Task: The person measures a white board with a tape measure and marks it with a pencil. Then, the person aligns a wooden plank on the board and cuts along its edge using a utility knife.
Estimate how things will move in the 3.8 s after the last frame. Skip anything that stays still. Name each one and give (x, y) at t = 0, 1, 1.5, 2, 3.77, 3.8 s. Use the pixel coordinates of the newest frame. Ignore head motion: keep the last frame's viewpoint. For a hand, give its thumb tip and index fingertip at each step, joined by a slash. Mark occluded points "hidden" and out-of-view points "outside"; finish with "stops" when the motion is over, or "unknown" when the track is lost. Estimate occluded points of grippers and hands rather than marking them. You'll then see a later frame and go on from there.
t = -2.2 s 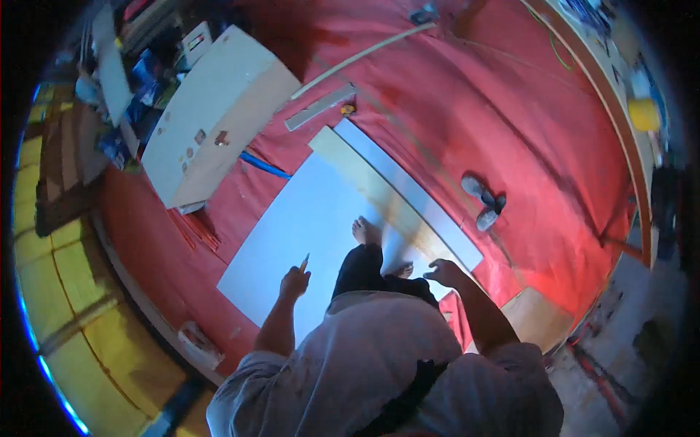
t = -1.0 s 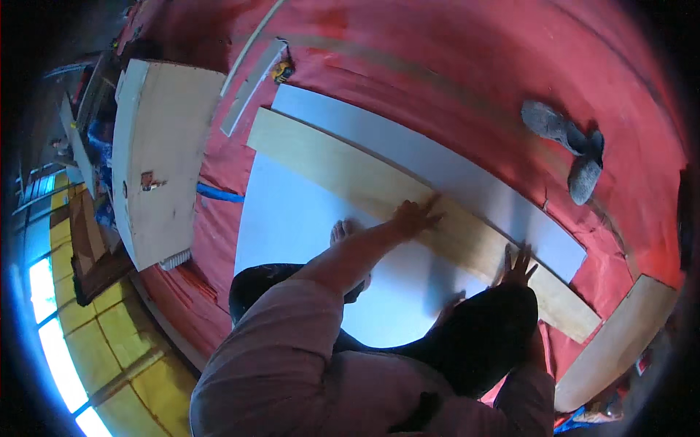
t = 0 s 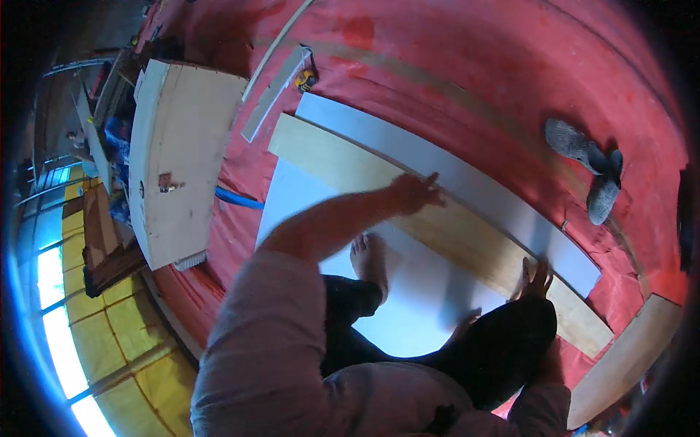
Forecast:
long light wooden plank: (446, 225) (442, 207) (475, 240) (476, 241) (425, 203) (426, 204)
yellow utility knife: (437, 193) (360, 165) (363, 158) (361, 156) (367, 156) (368, 157)
left hand: (417, 205)/(443, 202) (360, 172)/(373, 155) (357, 171)/(362, 153) (353, 168)/(360, 149) (363, 167)/(370, 150) (363, 168)/(371, 151)
right hand: (516, 289)/(527, 256) (523, 279)/(533, 260) (513, 300)/(524, 258) (515, 298)/(525, 254) (488, 277)/(509, 232) (483, 265)/(510, 225)

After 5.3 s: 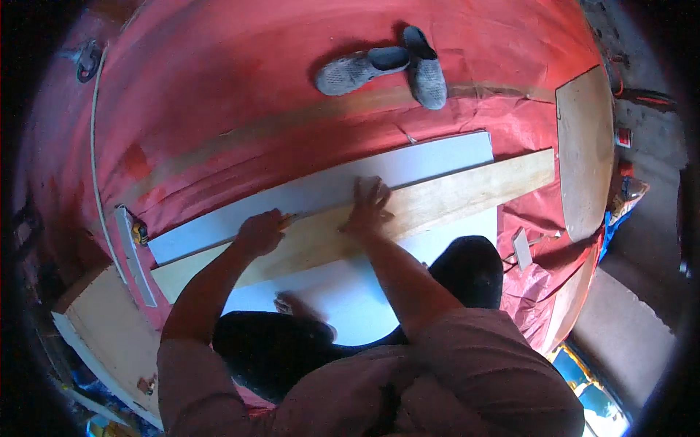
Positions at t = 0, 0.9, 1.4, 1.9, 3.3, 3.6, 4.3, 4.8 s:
long light wooden plank: (348, 231) (371, 222) (384, 215) (397, 215) (433, 197) (432, 198) (430, 200) (418, 201)
yellow utility knife: (285, 221) (314, 213) (338, 215) (415, 186) (479, 164) (480, 164) (472, 168) (401, 184)
left hand: (281, 240)/(278, 215) (312, 219)/(306, 208) (344, 227)/(342, 212) (411, 196)/(412, 187) (480, 166)/(475, 157) (483, 167)/(477, 158) (471, 171)/(466, 161) (398, 189)/(397, 176)
right hand: (340, 229)/(359, 176) (346, 215)/(380, 182) (376, 215)/(422, 194) (382, 209)/(419, 192) (411, 190)/(437, 198) unknown

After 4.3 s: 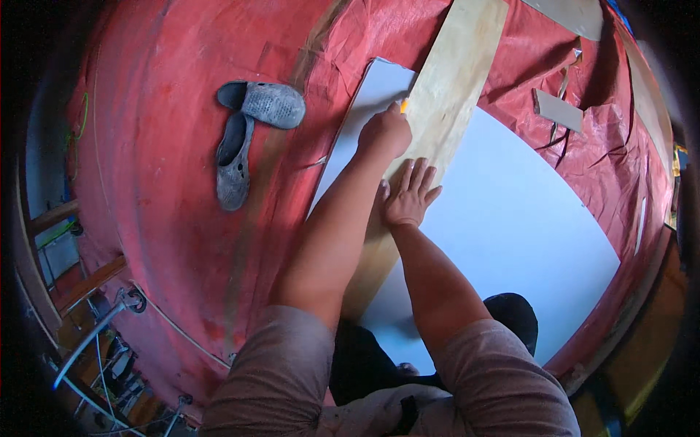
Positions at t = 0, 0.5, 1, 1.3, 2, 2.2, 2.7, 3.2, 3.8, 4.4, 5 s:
long light wooden plank: (407, 175) (397, 188) (393, 188) hidden hidden hidden (388, 215) (380, 227) (372, 238) (365, 249) (363, 261)
yellow utility knife: (404, 107) (361, 196) (334, 224) (405, 94) (411, 88) (406, 96) (356, 211) (322, 292) (355, 274) (359, 260) (341, 242)
left hand: (403, 114)/(394, 107) (360, 205)/(353, 192) (334, 238)/(330, 222) (401, 101)/(394, 91) (409, 94)/(403, 86) (403, 102)/(397, 93) (353, 222)/(348, 204) (326, 299)/(318, 284) (357, 279)/(348, 274) (360, 271)/(347, 263) (333, 246)/(335, 241)

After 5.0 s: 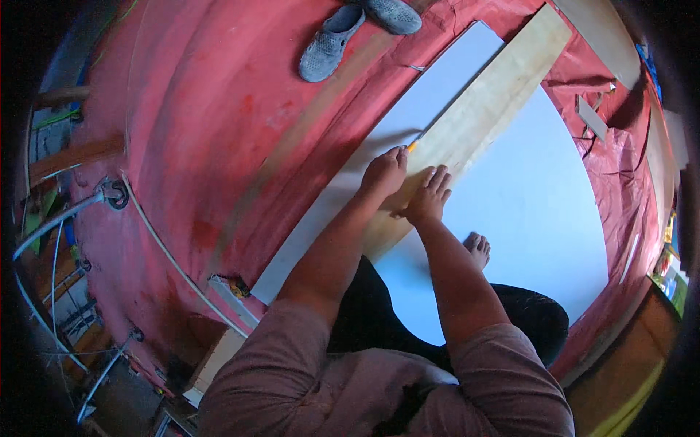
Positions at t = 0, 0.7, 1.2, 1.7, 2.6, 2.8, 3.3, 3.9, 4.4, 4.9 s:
long light wooden plank: (418, 180) (397, 204) (388, 207) (395, 201) (380, 222) (377, 226) (377, 226) (391, 215) (392, 212) (380, 224)
yellow utility knife: (410, 149) (356, 215) (333, 236) (369, 196) (291, 286) (284, 294) (252, 335) (348, 216) (358, 208) (293, 284)
left hand: (404, 148)/(399, 149) (349, 219)/(347, 220) (328, 238)/(326, 238) (364, 198)/(361, 197) (285, 291)/(286, 287) (280, 302)/(280, 297) (249, 339)/(252, 332) (340, 221)/(340, 214) (354, 215)/(353, 214) (286, 292)/(287, 288)
right hand: (397, 210)/(436, 166) (401, 211)/(439, 163) (383, 223)/(406, 184) (383, 224)/(406, 181) unknown

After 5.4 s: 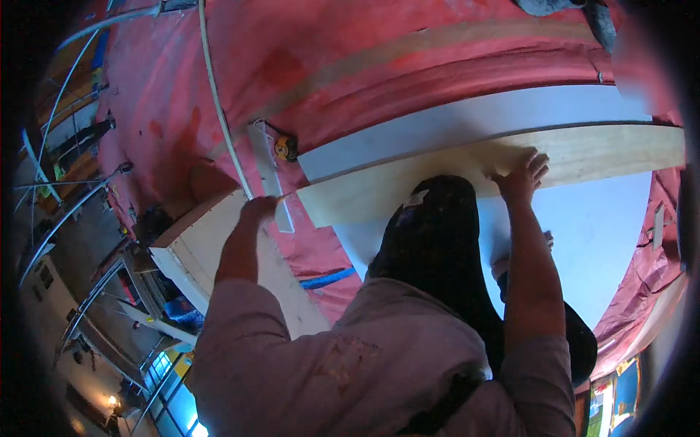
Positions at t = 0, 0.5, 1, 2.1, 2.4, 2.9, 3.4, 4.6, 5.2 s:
long light wooden plank: (481, 167) (511, 160) (545, 158) (496, 165) (496, 166) (519, 155) (563, 137) (599, 145) outside
yellow utility knife: (280, 199) (513, 125) (579, 124) (331, 178) (292, 191) (345, 101) (494, 113) (567, 131) hidden
left hand: (272, 206)/(274, 200) (504, 125)/(501, 118) (577, 121)/(568, 117) (320, 183)/(325, 177) (279, 197)/(281, 192) (337, 113)/(335, 99) (491, 119)/(480, 102) (566, 140)/(557, 121) unknown
right hand: (489, 170)/(537, 146) (484, 171)/(533, 150) (486, 168)/(525, 151) (486, 169)/(533, 148) (486, 170)/(533, 148) (485, 168)/(529, 144) (552, 319)/(572, 260) (550, 276)/(554, 266) (601, 367)/(612, 352)

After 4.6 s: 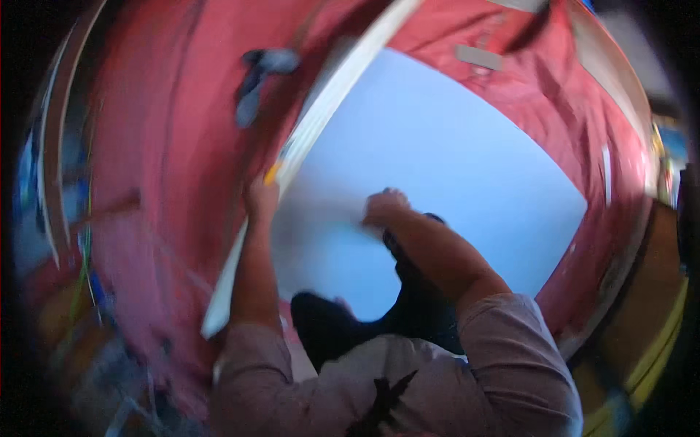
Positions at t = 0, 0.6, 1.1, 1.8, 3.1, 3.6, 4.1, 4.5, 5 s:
long light wooden plank: (300, 144) (194, 383) outside (560, 381) (469, 263) (438, 239) (469, 249) (496, 241) (500, 247)
yellow utility knife: (272, 172) (195, 357) outside (544, 390) (492, 309) (468, 274) (505, 263) (557, 261) (516, 267)
left hand: (271, 178)/(267, 174) (189, 377)/(185, 371) outside (556, 391)/(554, 388) (499, 304)/(502, 305) (474, 272)/(476, 272) (507, 263)/(508, 267) (550, 258)/(553, 250) (522, 268)/(520, 274)
right hand: (363, 218)/(374, 207) (485, 203)/(490, 181) (481, 171)/(469, 139) (442, 157)/(428, 132) (433, 233)/(427, 220) (424, 219)/(422, 218) (435, 229)/(431, 226) (450, 208)/(446, 206) (450, 211)/(444, 206)

